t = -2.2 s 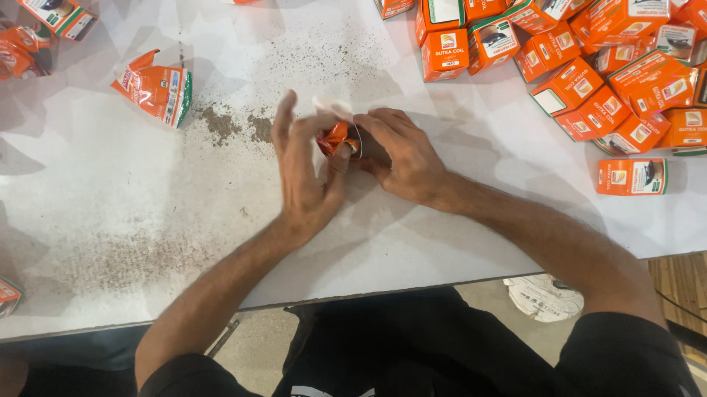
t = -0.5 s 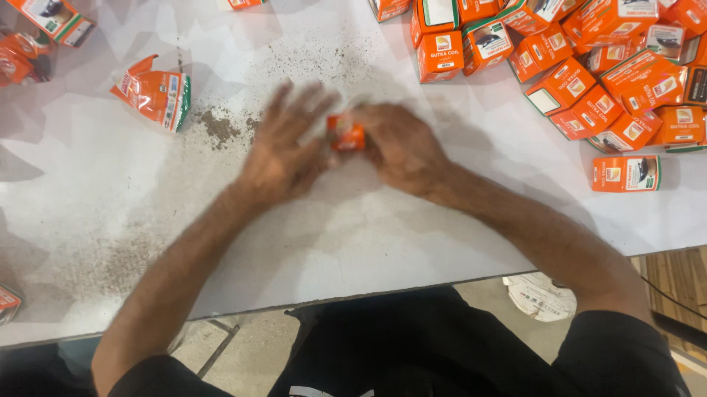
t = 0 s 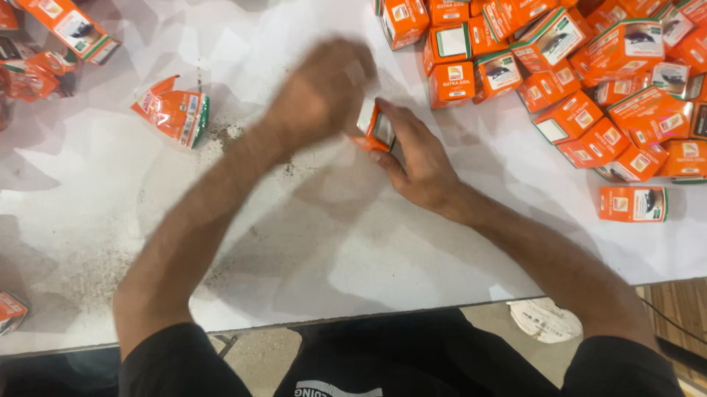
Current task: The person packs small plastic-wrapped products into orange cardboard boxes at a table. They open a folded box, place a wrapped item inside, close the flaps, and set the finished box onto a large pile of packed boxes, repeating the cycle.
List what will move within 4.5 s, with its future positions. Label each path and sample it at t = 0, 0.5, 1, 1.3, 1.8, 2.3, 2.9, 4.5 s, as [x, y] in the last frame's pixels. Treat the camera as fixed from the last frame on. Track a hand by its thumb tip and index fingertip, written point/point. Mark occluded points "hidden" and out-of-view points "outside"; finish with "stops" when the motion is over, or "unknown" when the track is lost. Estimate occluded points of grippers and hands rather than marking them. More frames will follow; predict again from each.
orange cardboard box: [374, 125] [365, 130] [361, 145] [355, 150] [352, 149] [356, 150] [362, 154] hidden
orange plastic packet: hidden hidden [360, 155] [358, 143] [346, 150] [356, 150] hidden hidden
right hand: [370, 154]/[386, 99] [369, 161]/[379, 110] [365, 183]/[367, 137] [363, 181]/[365, 135] [367, 178]/[364, 142] [364, 178]/[367, 153] [369, 174]/[381, 130] [365, 163]/[370, 126]

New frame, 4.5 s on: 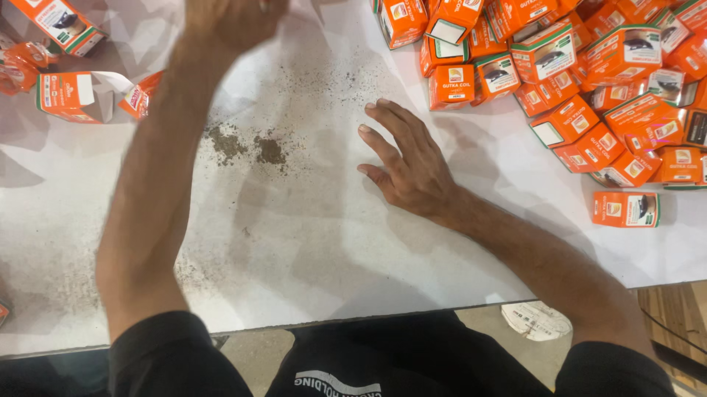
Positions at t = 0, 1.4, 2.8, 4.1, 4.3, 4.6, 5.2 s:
orange cardboard box: hidden [354, 163] [347, 165] [396, 60] stops
orange plastic packet: [141, 97] [360, 174] hidden hidden hidden hidden hidden
orange cardboard box: hidden hidden hidden [350, 136] [365, 144] [359, 146] [356, 155]
left hand: [288, 49]/outside [361, 192]/[354, 156] [343, 180]/[353, 154] [302, 119]/[314, 102] [201, 97]/[194, 55] [88, 87]/[36, 44] [149, 67]/[131, 49]
right hand: [360, 163]/[365, 126] [367, 184]/[365, 145] [361, 183]/[371, 157] [360, 171]/[379, 101] [361, 173]/[367, 123] [356, 170]/[366, 124] [354, 184]/[360, 140]

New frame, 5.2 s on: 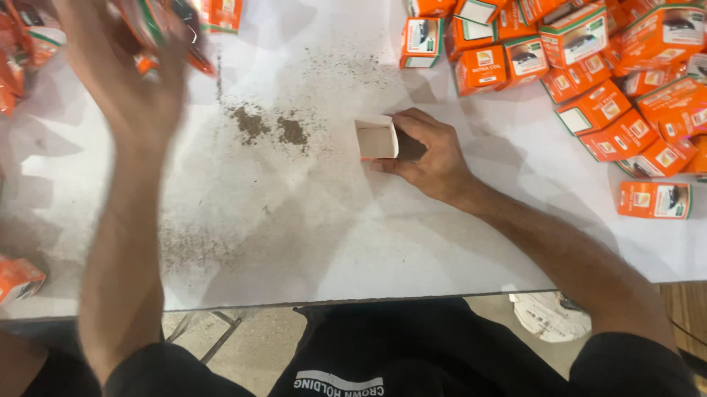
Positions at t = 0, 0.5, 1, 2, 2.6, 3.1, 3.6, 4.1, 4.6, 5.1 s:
orange cardboard box: [377, 140] [373, 126] [372, 140] [371, 137] [372, 139] [482, 31] stops
orange plastic packet: [166, 33] [379, 140] [371, 141] hidden hidden hidden hidden hidden hidden hidden
orange cardboard box: hidden hidden hidden hidden hidden [232, 18] [379, 121] [383, 144] [371, 127] [360, 137]
orange plastic packet: hidden hidden hidden hidden hidden hidden hidden [376, 148] [369, 128] [358, 132]
left hand: [183, 47]/[167, 29] [377, 165]/[370, 136] [370, 139]/[363, 127] [361, 141]/[372, 118] [366, 158]/[362, 148] [252, 52]/[248, 40] [219, 15]/[226, 3] [372, 153]/[375, 140] [376, 138]/[364, 138] [360, 123]/[354, 125]
right hand: [374, 168]/[382, 125] [375, 164]/[380, 125] [377, 163]/[382, 115] [384, 156]/[384, 123] [378, 162]/[376, 116] [374, 158]/[397, 85] [376, 151]/[389, 105] [379, 161]/[379, 124] [378, 164]/[379, 116] [376, 163]/[380, 114]

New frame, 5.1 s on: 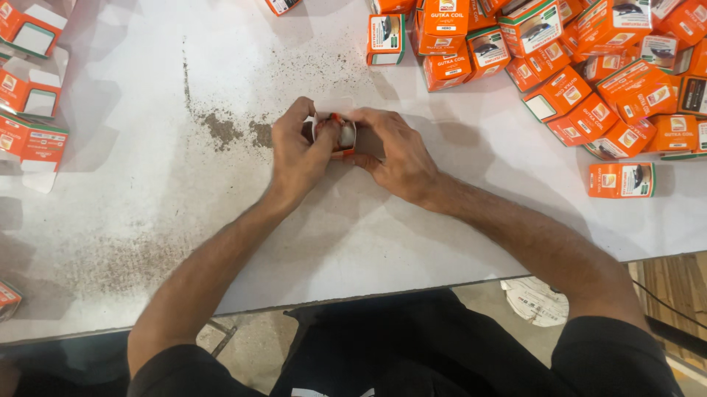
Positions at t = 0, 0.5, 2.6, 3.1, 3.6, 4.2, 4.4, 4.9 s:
orange cardboard box: hidden hidden [361, 127] [353, 129] [351, 135] [351, 138] [342, 128] [339, 137]
orange plastic packet: hidden hidden hidden [247, 57] [264, 75] [295, 85] stops
right hand: [352, 161]/[352, 112] [351, 164]/[350, 139] [350, 149]/[362, 88] [350, 153]/[360, 87] [354, 165]/[355, 113] [361, 159]/[358, 118] [359, 160]/[357, 117] [353, 164]/[354, 113]

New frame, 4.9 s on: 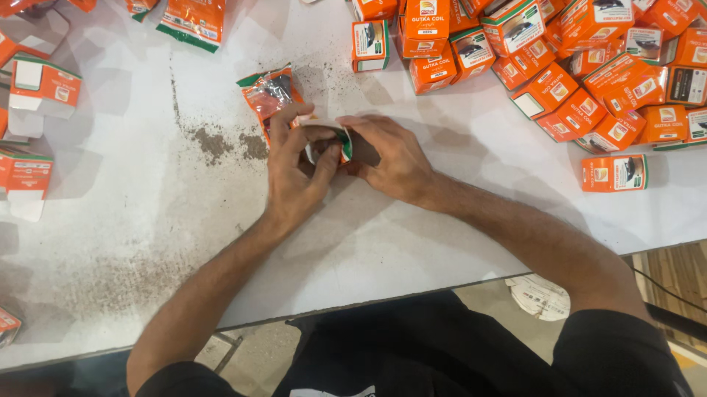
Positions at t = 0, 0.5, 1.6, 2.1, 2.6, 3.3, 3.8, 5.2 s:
orange cardboard box: [330, 143] [325, 136] [340, 148] [365, 108] [359, 85] stops
orange plastic packet: [336, 146] [324, 138] hidden hidden hidden hidden hidden hidden
orange plastic packet: [272, 97] [272, 97] [272, 97] [272, 97] [272, 97] [274, 115] [335, 163] hidden
orange cardboard box: hidden hidden hidden hidden [329, 18] [332, 154] [331, 153] [324, 157]
left hand: [334, 146]/[330, 134] [324, 147]/[318, 128] [334, 162]/[332, 151] [314, 119]/[322, 93] [303, 9]/outside [275, 110]/[281, 93] [330, 158]/[330, 156] [320, 152]/[321, 139]
right hand: [345, 170]/[344, 119] [354, 162]/[336, 127] [355, 167]/[361, 131] [364, 118]/[364, 80] [351, 146]/[391, 84] [342, 185]/[334, 134] [344, 181]/[341, 132] [344, 180]/[338, 156]

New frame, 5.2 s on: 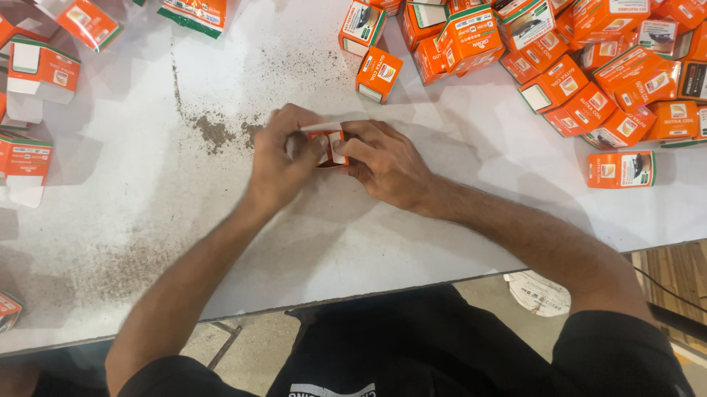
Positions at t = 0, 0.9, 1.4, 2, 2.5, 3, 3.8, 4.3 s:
orange cardboard box: [328, 148] [349, 111] [397, 36] stops
orange cardboard box: hidden hidden [363, 74] [333, 144] stops
orange plastic packet: [196, 12] [196, 12] [196, 12] [249, 33] [331, 146] [325, 139] hidden hidden
left hand: [323, 144]/[324, 130] [299, 121]/[294, 102] [325, 106]/[339, 95] [251, 28]/[245, 11] [331, 161]/[333, 140] [323, 141]/[296, 115] [325, 135]/[326, 131] [338, 159]/[329, 147]
right hand: [347, 172]/[342, 148] [359, 123]/[362, 92] [363, 131]/[396, 67] [337, 173]/[340, 121] [348, 166]/[345, 123] [341, 169]/[342, 117] [338, 165]/[345, 142] [347, 163]/[361, 132]

